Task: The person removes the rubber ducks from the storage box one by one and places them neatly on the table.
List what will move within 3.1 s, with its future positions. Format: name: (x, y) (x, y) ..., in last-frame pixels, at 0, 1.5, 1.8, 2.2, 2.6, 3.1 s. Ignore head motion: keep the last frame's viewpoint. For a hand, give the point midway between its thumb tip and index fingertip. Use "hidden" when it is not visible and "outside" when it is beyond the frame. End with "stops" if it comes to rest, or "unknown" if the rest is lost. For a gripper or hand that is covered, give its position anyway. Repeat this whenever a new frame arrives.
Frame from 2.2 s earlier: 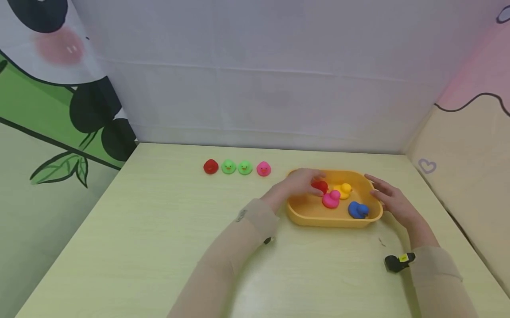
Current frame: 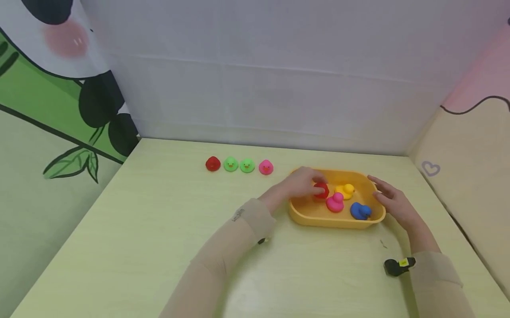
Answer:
red rubber duck: (321, 190) (297, 179) (289, 178) (282, 177) (269, 178) (262, 185)
left hand: (318, 188) (294, 176) (286, 176) (277, 175) (264, 176) (258, 183)

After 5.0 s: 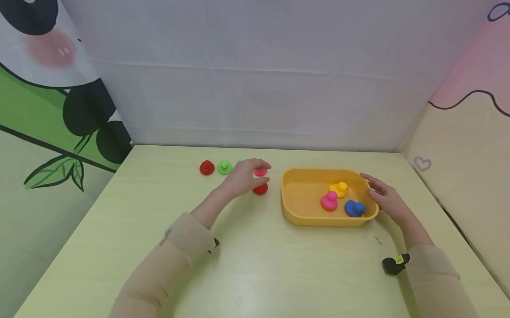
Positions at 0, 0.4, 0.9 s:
left hand: (263, 173) (273, 171) (293, 172)

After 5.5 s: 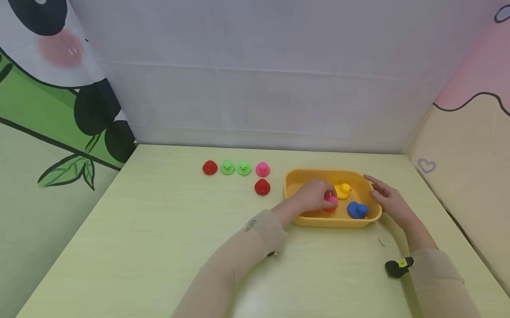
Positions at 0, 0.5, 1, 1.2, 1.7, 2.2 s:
pink rubber duck: (330, 204) (329, 201) (326, 197) (325, 195) (319, 190) (311, 185)
left hand: (329, 202) (325, 197) (322, 194) (321, 192) (317, 189) (308, 185)

